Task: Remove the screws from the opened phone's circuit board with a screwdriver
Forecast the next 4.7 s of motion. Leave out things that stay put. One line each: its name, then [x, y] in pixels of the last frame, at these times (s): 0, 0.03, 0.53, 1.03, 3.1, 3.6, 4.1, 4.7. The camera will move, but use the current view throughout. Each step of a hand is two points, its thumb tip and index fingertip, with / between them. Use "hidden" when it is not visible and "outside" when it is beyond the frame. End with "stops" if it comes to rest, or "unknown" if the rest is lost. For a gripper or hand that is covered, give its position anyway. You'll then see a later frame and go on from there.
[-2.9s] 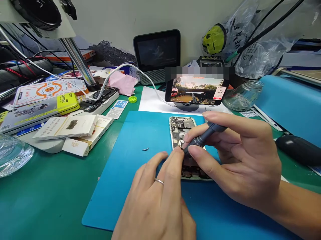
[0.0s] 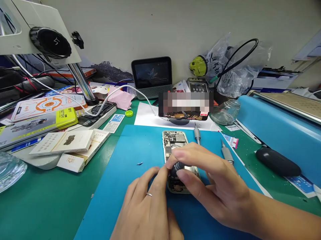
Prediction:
dark blue-gray precision screwdriver: [178, 168] [177, 168] [244, 120] [239, 129] [205, 135] stops
gray knurled precision screwdriver: [227, 153] [227, 153] [227, 153] [227, 153] [207, 184] [198, 164] [196, 166] [189, 169]
left hand: [154, 200]/[165, 162] [154, 200]/[165, 162] [161, 198]/[170, 164] [161, 199]/[171, 165] unknown
right hand: [180, 172]/[169, 157] [180, 172]/[168, 157] [229, 119]/[242, 78] [232, 122]/[241, 101] [196, 187]/[219, 155] [194, 173]/[205, 149] [189, 174]/[201, 150] [185, 174]/[193, 152]

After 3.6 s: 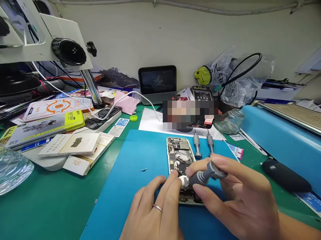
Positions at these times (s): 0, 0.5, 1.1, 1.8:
gray knurled precision screwdriver: [205, 175] [203, 177] [198, 180] [198, 183]
right hand: [199, 183]/[213, 160] [194, 185]/[209, 162] [191, 185]/[202, 164] [192, 183]/[200, 159]

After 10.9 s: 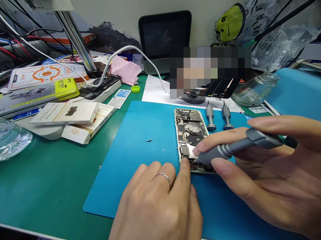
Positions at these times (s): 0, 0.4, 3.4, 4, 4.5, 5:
gray knurled precision screwdriver: [235, 148] [235, 148] [257, 151] [259, 152] [245, 149] [236, 148]
left hand: [178, 176]/[189, 159] [176, 175]/[189, 159] [174, 177]/[189, 179] unknown
right hand: [210, 157]/[229, 132] [210, 153]/[234, 127] [222, 158]/[275, 112] unknown

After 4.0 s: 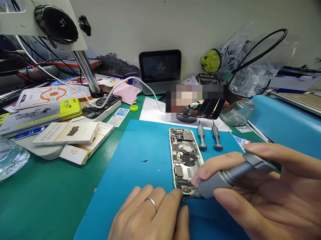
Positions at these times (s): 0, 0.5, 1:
gray knurled precision screwdriver: [230, 177] [221, 174] [214, 172]
right hand: [206, 188]/[246, 150] [199, 178]/[224, 154] [198, 175]/[213, 151]

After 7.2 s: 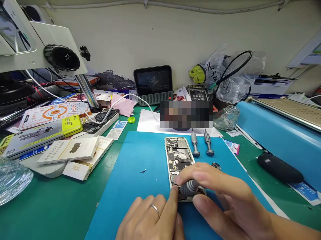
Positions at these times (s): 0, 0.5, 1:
gray knurled precision screwdriver: [190, 188] [189, 187] [243, 168]
right hand: [194, 194]/[189, 176] [196, 194]/[193, 177] [222, 164]/[205, 142]

